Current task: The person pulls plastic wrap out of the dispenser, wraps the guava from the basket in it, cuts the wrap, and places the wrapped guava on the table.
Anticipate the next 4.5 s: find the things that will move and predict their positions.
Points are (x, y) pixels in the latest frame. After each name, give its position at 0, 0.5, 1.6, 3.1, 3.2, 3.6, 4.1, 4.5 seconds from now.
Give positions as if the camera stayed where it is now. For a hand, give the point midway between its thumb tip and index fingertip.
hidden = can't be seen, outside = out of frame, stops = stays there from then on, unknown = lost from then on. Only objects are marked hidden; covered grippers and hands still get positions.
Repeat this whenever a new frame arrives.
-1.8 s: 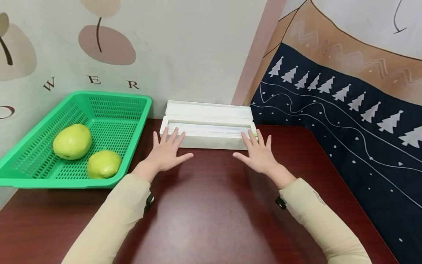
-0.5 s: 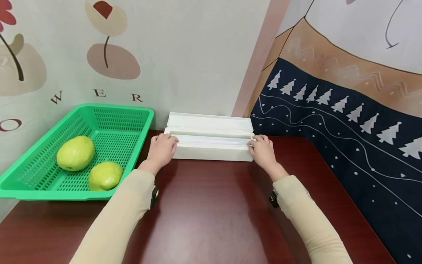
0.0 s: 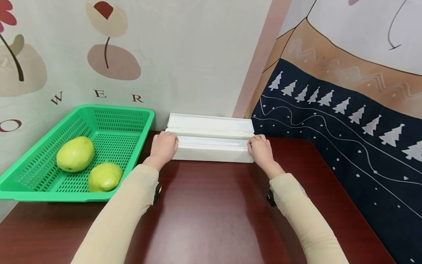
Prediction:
clear plastic wrap: (213, 143) (212, 140) (212, 137) (210, 130) (210, 129) (211, 124) (211, 119) (212, 116)
left hand: (170, 141) (168, 135) (169, 128) (156, 112) (156, 111) (153, 102) (150, 92) (149, 84)
right hand: (244, 145) (245, 139) (244, 130) (256, 113) (256, 112) (262, 104) (268, 95) (273, 90)

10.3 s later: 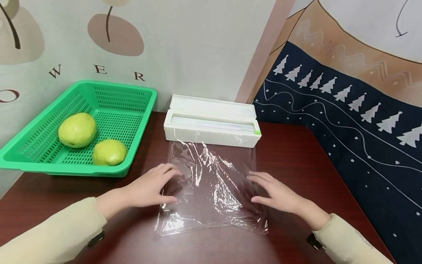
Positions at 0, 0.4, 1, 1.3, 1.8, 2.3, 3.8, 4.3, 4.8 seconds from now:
green guava: (109, 153) (109, 153) (109, 153) (109, 153) (109, 153) (110, 150) (106, 128) (126, 119) (166, 129)
left hand: (173, 191) (172, 193) (172, 179) (147, 147) (102, 147) (100, 148) (101, 127) (121, 116) (161, 127)
right hand: (244, 192) (242, 205) stops

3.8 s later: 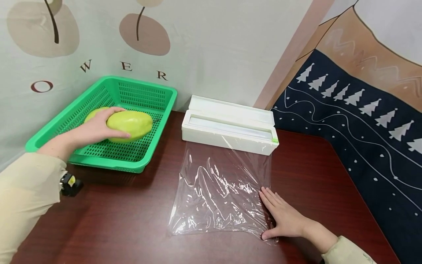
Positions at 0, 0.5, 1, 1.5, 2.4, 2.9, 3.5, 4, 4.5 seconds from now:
green guava: (129, 125) (150, 118) (188, 131) (220, 154) (231, 179) (229, 185) (228, 186) stops
left hand: (123, 123) (143, 114) (181, 127) (213, 152) (224, 178) (222, 184) (219, 183) (219, 184) (189, 221)

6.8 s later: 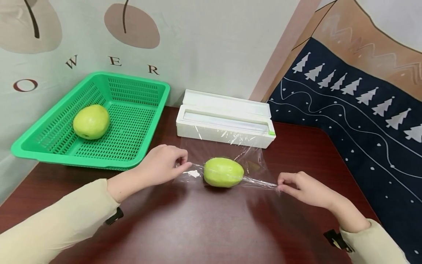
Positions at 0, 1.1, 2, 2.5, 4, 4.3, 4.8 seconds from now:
clear plastic wrap: (225, 165) (225, 163) (227, 163) (228, 161) (227, 158) (226, 156) (225, 154)
green guava: (224, 172) (223, 169) (226, 168) (225, 164) (224, 163) (223, 161) (225, 159)
left hand: (179, 167) (191, 154) (216, 158) (214, 156) (214, 153) (214, 151) (212, 157)
right hand: (273, 192) (266, 169) (267, 174) (270, 170) (247, 161) (226, 168) (225, 162)

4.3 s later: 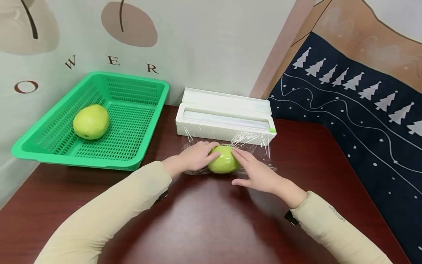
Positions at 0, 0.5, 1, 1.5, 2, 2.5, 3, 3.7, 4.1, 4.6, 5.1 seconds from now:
clear plastic wrap: (226, 154) (226, 152) (226, 151) (226, 150) stops
green guava: (224, 159) (225, 157) (225, 154) (225, 152) (225, 149) (225, 147) (225, 146) (226, 144) (225, 143) (224, 144) (225, 148)
left hand: (215, 150) (212, 156) (213, 153) (211, 148) (211, 143) (211, 141) (211, 141) (212, 137) (210, 138) (210, 138) (211, 141)
right hand: (226, 167) (225, 160) (229, 157) (231, 154) (229, 151) stops

